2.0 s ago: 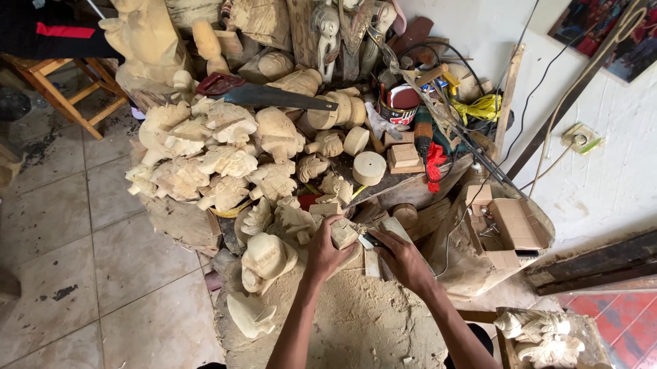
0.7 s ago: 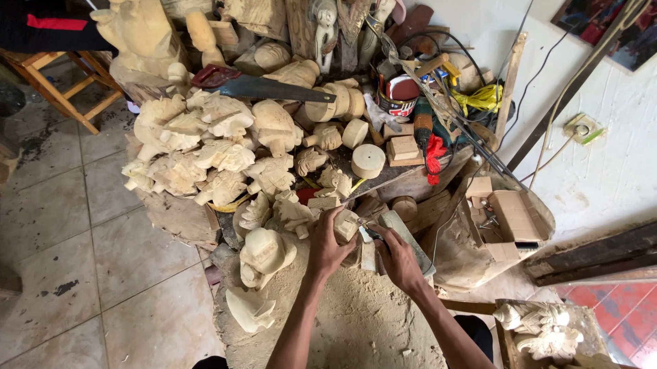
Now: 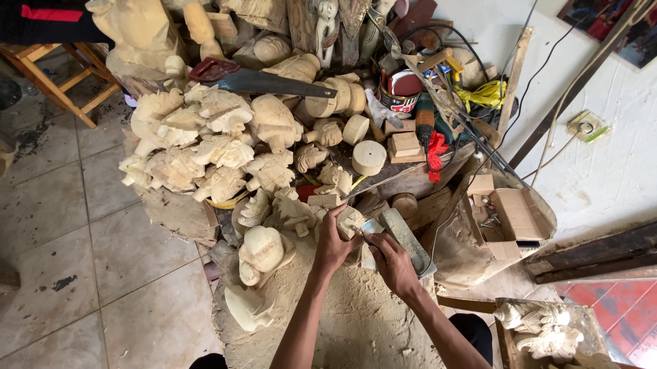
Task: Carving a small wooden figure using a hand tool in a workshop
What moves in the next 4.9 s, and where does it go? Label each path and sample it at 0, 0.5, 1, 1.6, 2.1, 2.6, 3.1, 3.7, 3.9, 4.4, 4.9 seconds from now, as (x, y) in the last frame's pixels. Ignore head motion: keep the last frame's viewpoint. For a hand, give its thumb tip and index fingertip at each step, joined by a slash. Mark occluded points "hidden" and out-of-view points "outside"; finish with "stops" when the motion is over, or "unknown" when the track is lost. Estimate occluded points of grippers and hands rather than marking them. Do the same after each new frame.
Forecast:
black corded rotary carving tool: (372, 241) (375, 235) (376, 226) (379, 232) (373, 241) (370, 244) (376, 238) (370, 249) (377, 240) stops
right hand: (372, 249)/(366, 238) (374, 241)/(362, 231) (374, 230)/(364, 220) (377, 237)/(368, 224) (372, 245)/(361, 233) (367, 250)/(355, 244) (376, 245)/(367, 230) (367, 255)/(360, 244) (377, 250)/(372, 236) (370, 248)/(362, 229) (372, 244)/(366, 229)

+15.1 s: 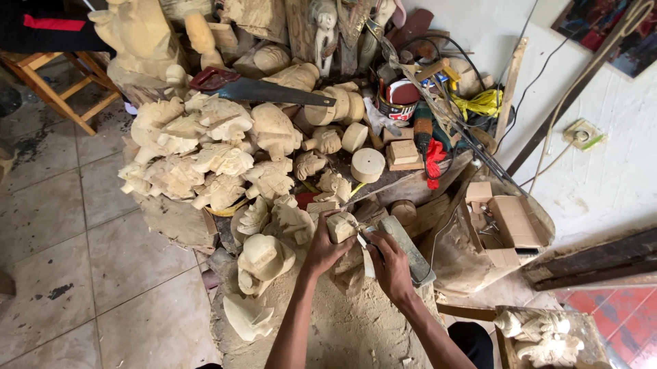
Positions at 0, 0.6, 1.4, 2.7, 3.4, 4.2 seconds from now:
black corded rotary carving tool: (373, 242) (369, 247) (371, 243) (387, 232) (392, 226) (394, 231)
left hand: (356, 241)/(339, 215) (355, 241)/(340, 216) (357, 242)/(342, 214) (358, 236)/(336, 210) (362, 242)/(346, 212) (359, 226)/(338, 202)
right hand: (370, 245)/(365, 234) (364, 252)/(359, 238) (365, 246)/(358, 238) (379, 239)/(382, 230) (385, 246)/(393, 221) (391, 261)/(396, 218)

